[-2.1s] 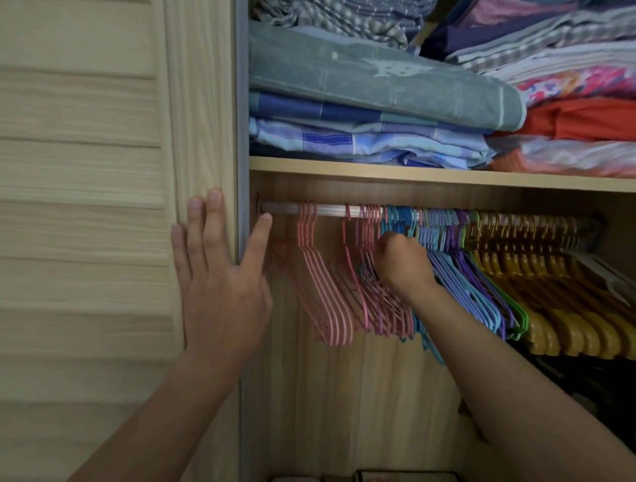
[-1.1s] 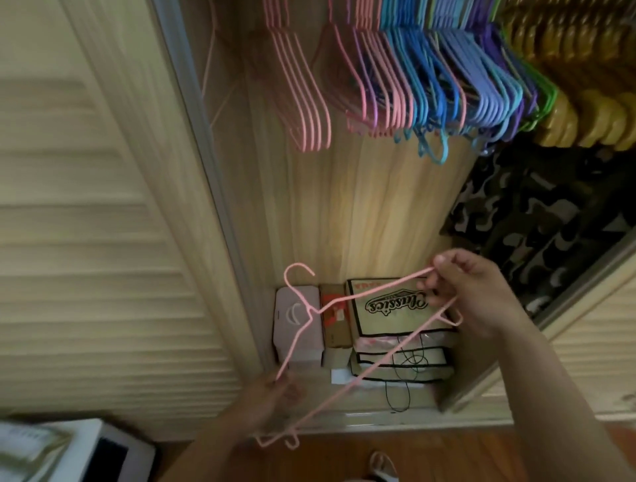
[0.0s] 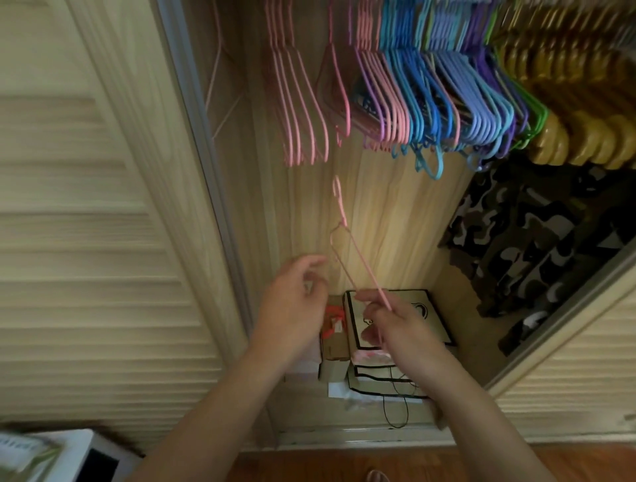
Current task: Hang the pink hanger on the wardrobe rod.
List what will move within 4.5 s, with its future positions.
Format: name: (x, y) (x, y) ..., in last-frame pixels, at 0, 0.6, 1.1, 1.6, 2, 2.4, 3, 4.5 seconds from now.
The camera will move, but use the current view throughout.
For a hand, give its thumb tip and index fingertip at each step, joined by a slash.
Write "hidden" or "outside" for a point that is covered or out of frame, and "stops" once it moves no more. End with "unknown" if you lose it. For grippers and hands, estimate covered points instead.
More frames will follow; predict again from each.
pink wire hanger: (358, 268) (277, 237) (259, 58) (247, 77) (241, 83) stops
pink wire hanger: (446, 97) (446, 97) (446, 97) (446, 97) (446, 97) (446, 97) (446, 97) (464, 60)
left hand: (324, 269)/(332, 248) outside outside outside outside outside outside outside
right hand: (371, 304)/(353, 299) (307, 251)/(292, 265) (259, 75)/(256, 86) (241, 113)/(257, 99) (408, 141)/(398, 142) (440, 137)/(438, 132) (418, 167)/(420, 148) (491, 19)/(484, 45)

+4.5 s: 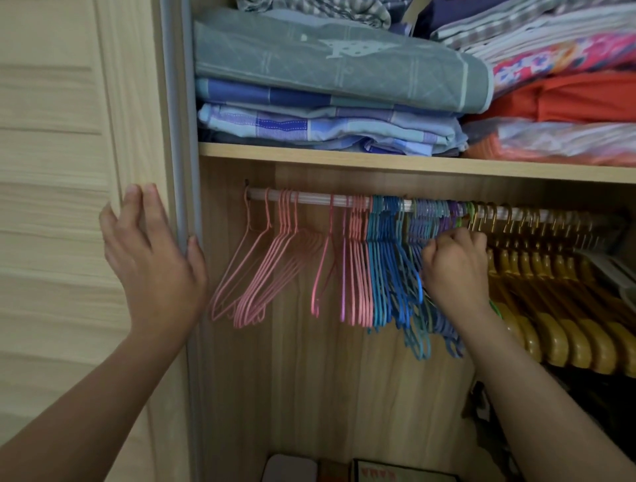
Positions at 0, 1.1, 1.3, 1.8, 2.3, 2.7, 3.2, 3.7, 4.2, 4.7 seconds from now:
pink wire hanger: (427, 260) outside outside (267, 392) (293, 246) (305, 242) (293, 260) (290, 253) (269, 259) hidden
bunch of pink wire hangers: (273, 268) (273, 268) (273, 268) (273, 268) (273, 268) (273, 268) (273, 268) (273, 268) (261, 257) (261, 272)
left hand: (186, 238)/(140, 190) outside outside (211, 433)/outside (274, 266)/(277, 282) (293, 265)/(294, 273) (271, 291)/(276, 313) (273, 284)/(274, 286) (271, 308)/(260, 275) (137, 286)/(144, 245)
right hand: (435, 243)/(438, 255) (467, 477)/outside (471, 474)/outside (381, 383)/(374, 387) (393, 323)/(387, 333) (397, 325)/(393, 339) (397, 340)/(399, 355) (402, 348)/(407, 363) (353, 365)/(355, 376) (275, 375)/(285, 347)

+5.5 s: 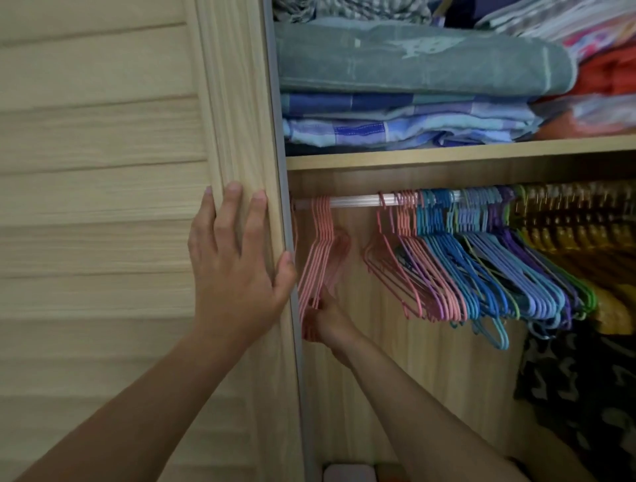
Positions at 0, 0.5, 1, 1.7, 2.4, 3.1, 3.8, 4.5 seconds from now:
pink wire hanger: hidden hidden (432, 270) (427, 266) (429, 353) outside outside (402, 450)
bunch of pink wire hangers: (320, 268) (304, 273) stops
left hand: (283, 246)/(253, 192) (281, 251)/(251, 201) (288, 253)/(251, 199) (286, 253)/(248, 200) (295, 288)/(260, 237) outside outside (305, 400)/(301, 362)
right hand: (305, 310)/(301, 278) (351, 334)/(340, 330) (498, 314)/(498, 307) (462, 316)/(442, 299) (454, 318)/(440, 312) (540, 474)/(521, 469) outside (411, 476)/outside

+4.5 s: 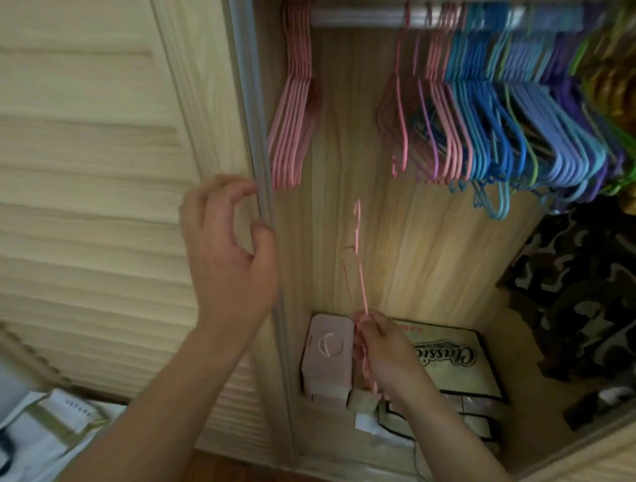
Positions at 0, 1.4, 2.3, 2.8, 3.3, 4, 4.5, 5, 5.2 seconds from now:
pink wire hanger: hidden (438, 94) (450, 91) (444, 64) (412, 258) (389, 379) (375, 384) (386, 349) (399, 317)
left hand: (253, 220)/(251, 181) outside (230, 31)/outside (232, 36)/outside (242, 77)/outside (306, 414)/(310, 418) (326, 401)/(335, 405) (401, 418)/(398, 362) (335, 322)/(340, 293)
right hand: (364, 311)/(346, 319) (346, 159)/(336, 145) (464, 181)/(452, 152) (478, 54)/(461, 46) (458, 203)/(439, 207) (521, 312)/(498, 312) (412, 380)/(406, 380) (370, 358)/(356, 355) (384, 327)/(368, 325)

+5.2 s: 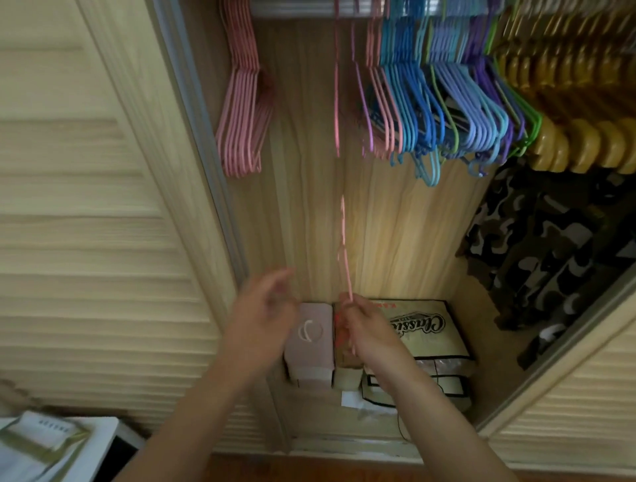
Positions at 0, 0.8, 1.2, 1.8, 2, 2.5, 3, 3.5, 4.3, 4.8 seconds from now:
pink wire hanger: (347, 278) (300, 96) (299, 88) (265, 95) (260, 100) stops
pink wire hanger: hidden hidden hidden hidden (379, 92) (379, 92) (377, 83) (374, 66) (342, 259) (323, 277)
left hand: (295, 293)/(297, 266) outside outside outside outside outside outside outside outside (296, 317)/(300, 318)
right hand: (343, 296)/(330, 297) (303, 120)/(293, 121) (297, 106)/(285, 120) (259, 123)/(260, 126) (288, 189)/(276, 172) (400, 159)/(414, 106) (388, 147)/(386, 130) (405, 32)/(399, 29) (366, 221)/(356, 220) (357, 161)/(341, 169)

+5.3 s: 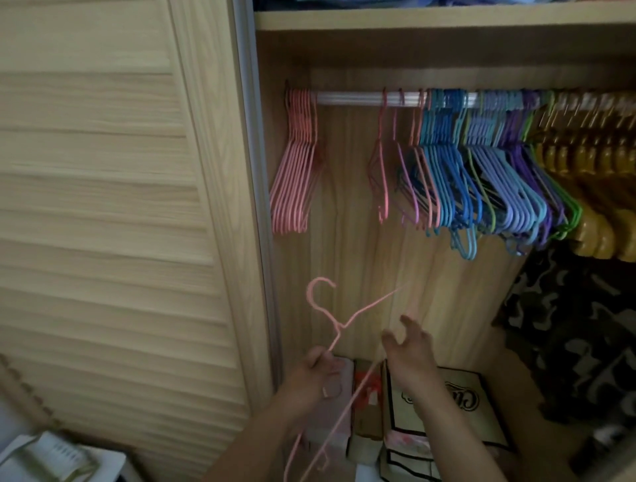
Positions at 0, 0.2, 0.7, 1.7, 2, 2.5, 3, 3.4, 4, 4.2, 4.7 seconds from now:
pink wire hanger: (340, 373) (347, 360) (347, 326) (346, 155) (336, 163) (313, 164) hidden hidden hidden hidden hidden
pink wire hanger: hidden hidden (420, 169) (420, 169) (420, 169) (420, 169) (420, 169) (421, 167) (419, 160) (414, 147) (404, 232)
left hand: (332, 351)/(340, 366) (359, 347)/(365, 355) (343, 299)/(352, 303) (240, 70)/(197, 3) (236, 66)/(195, 3) (235, 65)/(195, 5) (235, 73)/(197, 12) (240, 76)/(202, 19) (240, 77)/(202, 20) (240, 77)/(203, 23) (240, 82)/(203, 28)
right hand: (384, 329)/(399, 313) (361, 343)/(348, 345) (347, 377)/(330, 348) (341, 160)/(332, 170) (331, 170)/(328, 193) (304, 176)/(302, 188) (398, 189)/(394, 187) (445, 218)/(449, 209) (455, 201)/(447, 184) (440, 133)/(440, 133) (429, 190)/(415, 190)

